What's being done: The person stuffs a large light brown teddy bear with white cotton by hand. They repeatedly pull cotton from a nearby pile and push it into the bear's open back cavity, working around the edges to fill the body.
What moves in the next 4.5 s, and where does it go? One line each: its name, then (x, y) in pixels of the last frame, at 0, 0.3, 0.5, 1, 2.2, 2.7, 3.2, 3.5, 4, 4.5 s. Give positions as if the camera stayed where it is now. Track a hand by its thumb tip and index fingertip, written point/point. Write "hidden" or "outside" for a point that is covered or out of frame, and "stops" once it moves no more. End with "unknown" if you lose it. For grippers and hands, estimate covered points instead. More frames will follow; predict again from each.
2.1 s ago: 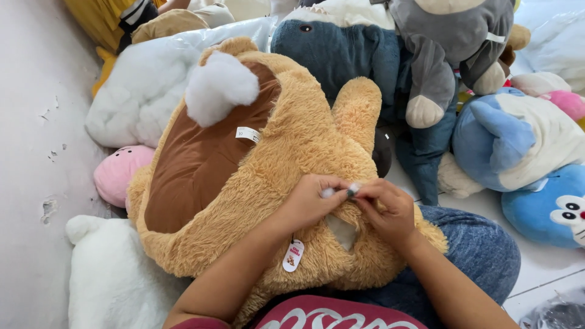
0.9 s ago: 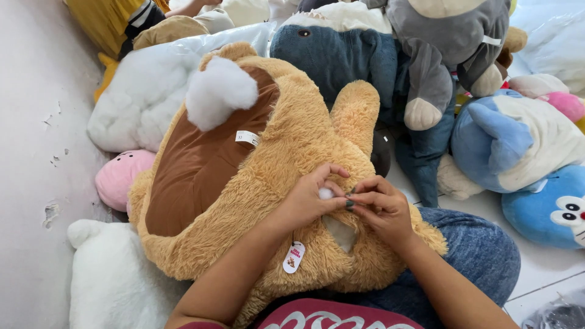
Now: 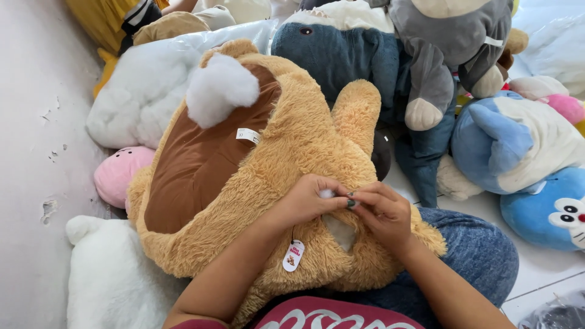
small white cotton tuft: (329, 194) (321, 186) (315, 185) (318, 184) (319, 175) (319, 159) (340, 176) (339, 175) (349, 183) (341, 181)
left hand: (351, 203)/(353, 197) (346, 197)/(347, 184) (337, 173)/(339, 172) (340, 175)/(343, 172) (351, 184)/(352, 167) (317, 137)/(330, 140) (352, 191)/(363, 163) (348, 190)/(355, 174) (343, 189)/(345, 177) (346, 191)/(343, 183)
right hand: (349, 202)/(351, 196) (348, 214)/(349, 211) (337, 238)/(341, 237) (344, 196)/(361, 176) (368, 220)/(362, 204) (380, 188)/(376, 165) (344, 188)/(344, 174) (353, 183)/(357, 176) (371, 172)/(372, 171) (354, 182)/(358, 184)

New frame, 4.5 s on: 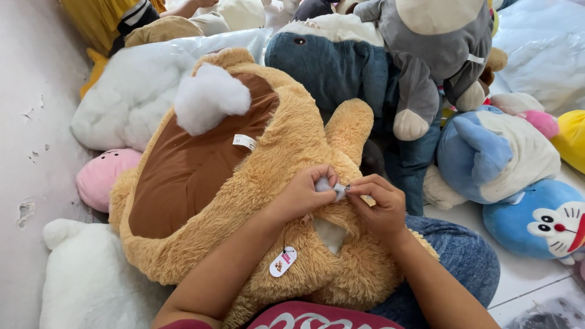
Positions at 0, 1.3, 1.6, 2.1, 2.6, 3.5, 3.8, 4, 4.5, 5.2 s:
small white cotton tuft: (332, 188) (345, 185) (343, 188) (340, 191) (343, 189) (343, 191) (337, 192) (342, 194) (334, 191) (309, 172)
left hand: (336, 199)/(335, 191) (347, 193)/(354, 179) (353, 198)/(357, 182) (353, 198)/(356, 189) (350, 192)/(355, 182) (351, 194)/(358, 193) (353, 194)/(356, 191) (356, 205)/(362, 200) (349, 196)/(359, 187) (329, 168)/(335, 161)
right hand: (345, 190)/(349, 192) (364, 185)/(366, 188) (359, 190)/(361, 189) (357, 193)/(361, 190) (362, 188)/(365, 187) (362, 193)/(366, 177) (361, 190)/(362, 189) (368, 186)/(368, 187) (356, 191)/(357, 189) (330, 231)/(332, 229)

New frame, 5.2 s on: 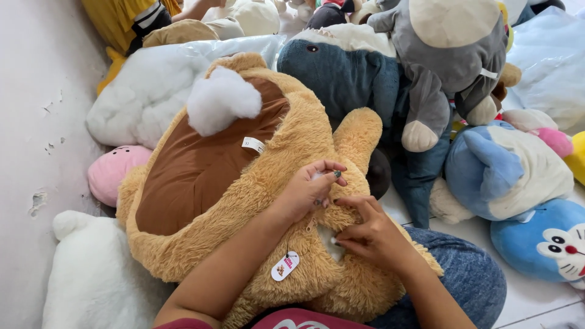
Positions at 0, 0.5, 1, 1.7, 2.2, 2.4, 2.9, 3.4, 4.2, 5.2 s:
small white cotton tuft: (317, 178) (321, 181) (322, 182) (347, 195) (348, 216) (352, 211) (352, 202) (347, 198) (346, 199) (379, 196)
left hand: (337, 175)/(343, 168) (341, 179)/(347, 175) (342, 182)/(347, 177) (356, 199)/(366, 171) (367, 228)/(375, 206) (366, 215)/(370, 212) (352, 194)/(355, 201) (357, 200)/(357, 195) (348, 203)/(355, 203) (239, 127)/(224, 113)
right hand: (335, 238)/(337, 237) (345, 224)/(348, 197) (333, 233)/(332, 207) (336, 224)/(350, 199) (353, 211)/(353, 214) (358, 208)/(362, 213) (361, 209)/(374, 187) (369, 202)/(374, 201) (364, 204)/(368, 205) (383, 198)/(381, 194)

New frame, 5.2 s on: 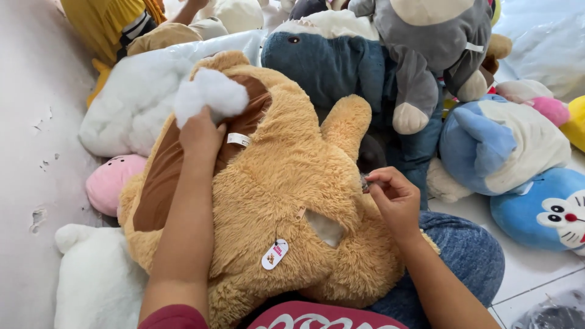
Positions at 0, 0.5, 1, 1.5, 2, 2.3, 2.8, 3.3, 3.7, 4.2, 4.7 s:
large white cotton clump: (210, 95) (222, 115) (216, 121) stops
small white cotton tuft: (366, 182) (368, 181) (306, 164) (334, 184) (325, 181) (324, 184) (329, 188) (331, 189) (331, 186) (334, 189) (323, 185)
left hand: (224, 127)/(208, 114) (244, 135)/(240, 134) (339, 157)/(339, 140) (346, 190)/(347, 180) (342, 186)/(342, 167) (344, 181)/(344, 188) (345, 189)/(353, 184) (348, 191)/(355, 188) (345, 191)/(350, 181) (351, 193)/(355, 190) (346, 189)/(350, 181)
right hand: (369, 183)/(367, 180) (371, 182)/(370, 178) (372, 176)/(372, 170) (349, 187)/(354, 184) (347, 189)/(347, 182) (359, 181)/(365, 180) (351, 185)/(354, 182) (353, 187)/(358, 186) (350, 190)/(350, 190) (353, 187)/(364, 186) (344, 195)/(348, 191)

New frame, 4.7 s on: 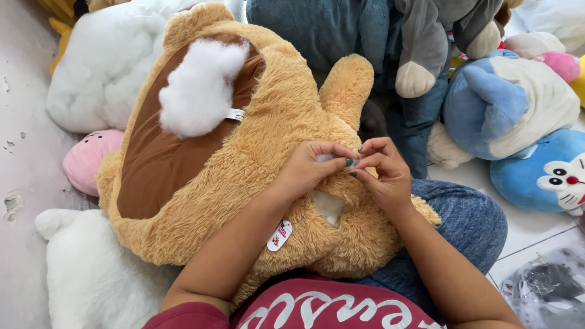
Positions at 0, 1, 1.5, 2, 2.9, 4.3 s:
small white cotton tuft: (327, 158) (329, 160) (330, 161) (338, 159) (333, 161) (309, 146)
left hand: (353, 162)/(357, 153) (349, 171)/(352, 161) (352, 169)/(355, 162) (347, 160)/(355, 153) (354, 168)/(354, 160) (334, 136)/(331, 142)
right hand: (351, 169)/(355, 164) (350, 171)/(357, 167) (351, 172)/(358, 157) (356, 161)/(361, 159) (351, 170)/(358, 165) (317, 263)/(336, 240)

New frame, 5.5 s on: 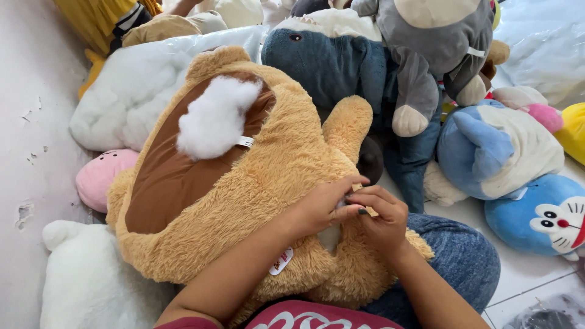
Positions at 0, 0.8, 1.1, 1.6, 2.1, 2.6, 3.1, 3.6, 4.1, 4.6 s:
small white cotton tuft: (343, 202) (343, 194) (350, 192) (342, 191) (346, 191) (340, 194) (329, 189) (329, 184) (322, 201) (335, 193)
left hand: (364, 207)/(368, 178) (358, 195)/(357, 190) (346, 182)/(349, 187) (352, 191)/(347, 190) (353, 194)/(347, 191) (355, 193)/(352, 194) (353, 189)/(346, 200) (345, 182)/(352, 161) (338, 166)/(346, 188) (359, 199)/(360, 185)
right hand: (347, 204)/(348, 196) (352, 195)/(353, 195) (360, 191)/(364, 191) (354, 199)/(358, 185) (361, 194)/(366, 184) (362, 194)/(360, 189) (359, 197)/(355, 194) (389, 173)/(379, 167) (385, 186)/(387, 179) (371, 184)/(376, 177)

